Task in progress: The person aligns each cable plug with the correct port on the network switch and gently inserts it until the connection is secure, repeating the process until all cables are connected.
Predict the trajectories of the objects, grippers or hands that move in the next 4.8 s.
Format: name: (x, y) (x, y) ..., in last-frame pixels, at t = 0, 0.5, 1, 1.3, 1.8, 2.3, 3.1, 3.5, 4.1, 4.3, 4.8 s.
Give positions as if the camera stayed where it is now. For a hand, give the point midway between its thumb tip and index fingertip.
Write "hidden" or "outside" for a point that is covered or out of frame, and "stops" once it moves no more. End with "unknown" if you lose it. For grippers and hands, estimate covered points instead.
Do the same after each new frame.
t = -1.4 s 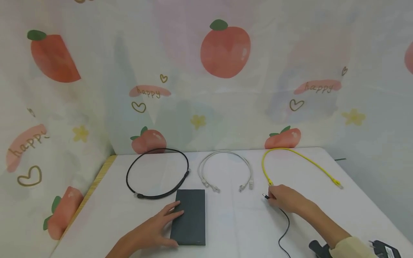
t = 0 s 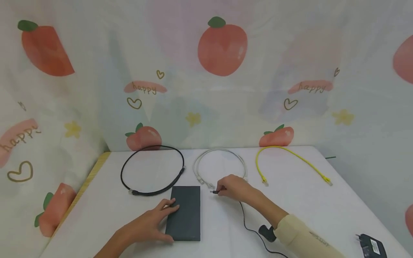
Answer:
black power adapter cord: (246, 227) (240, 225) (239, 222) (240, 221) (239, 220) (238, 220) (237, 217) (237, 219) stops
right hand: (225, 194) (216, 196) (215, 193) (215, 192) (214, 191) (213, 191) (212, 190) (212, 190) (216, 186) (229, 180) (279, 165)

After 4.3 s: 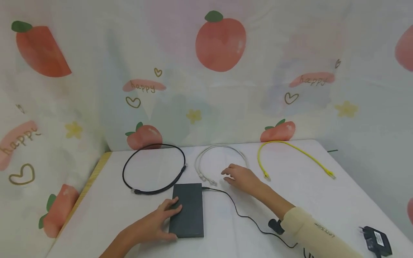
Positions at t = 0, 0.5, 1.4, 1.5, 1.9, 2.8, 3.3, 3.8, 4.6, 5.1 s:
yellow ethernet cable: (288, 144) (288, 144) (284, 144) (284, 144) (284, 144) (326, 151) (349, 173) (345, 179) (334, 189) (325, 200)
right hand: (231, 177) (281, 160) unknown

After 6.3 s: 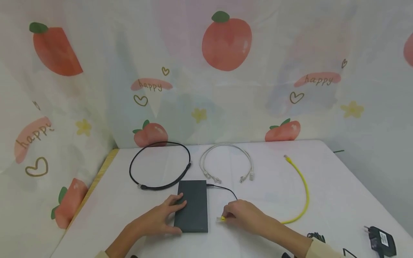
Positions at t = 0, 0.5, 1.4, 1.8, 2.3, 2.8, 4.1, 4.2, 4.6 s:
yellow ethernet cable: (307, 206) (301, 207) (300, 206) (301, 206) (299, 205) (297, 208) stops
right hand: (232, 220) (224, 222) (222, 220) (223, 218) (221, 221) stops

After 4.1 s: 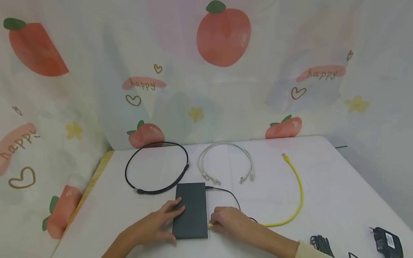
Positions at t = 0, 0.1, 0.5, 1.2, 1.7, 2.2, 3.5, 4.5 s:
yellow ethernet cable: (299, 211) (299, 211) (298, 210) (295, 209) (296, 208) (296, 210) (293, 219) (293, 219)
right hand: (220, 228) (220, 227) (219, 227) (216, 225) (221, 226) (221, 227) (256, 177) (258, 155)

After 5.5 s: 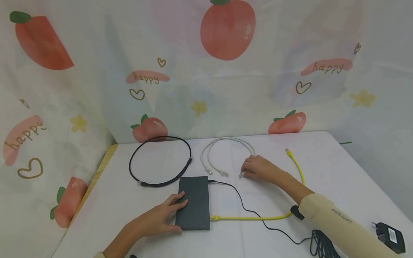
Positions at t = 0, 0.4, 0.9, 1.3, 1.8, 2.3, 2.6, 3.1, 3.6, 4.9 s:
white ethernet cable: (226, 138) (228, 138) (273, 104) (341, 124) (317, 155) outside (374, 196) (307, 174) (306, 183) (300, 191)
right hand: (250, 173) (250, 153) (282, 124) (297, 150) (292, 165) (337, 135) (295, 169) (264, 189) (253, 203) (223, 213)

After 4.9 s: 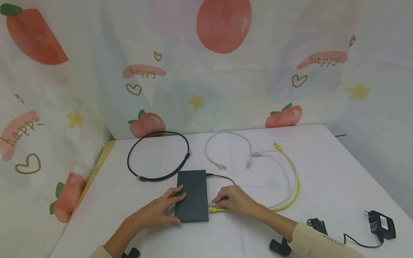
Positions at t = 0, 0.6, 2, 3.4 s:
right hand: (222, 205) (220, 205) (219, 204) (236, 166)

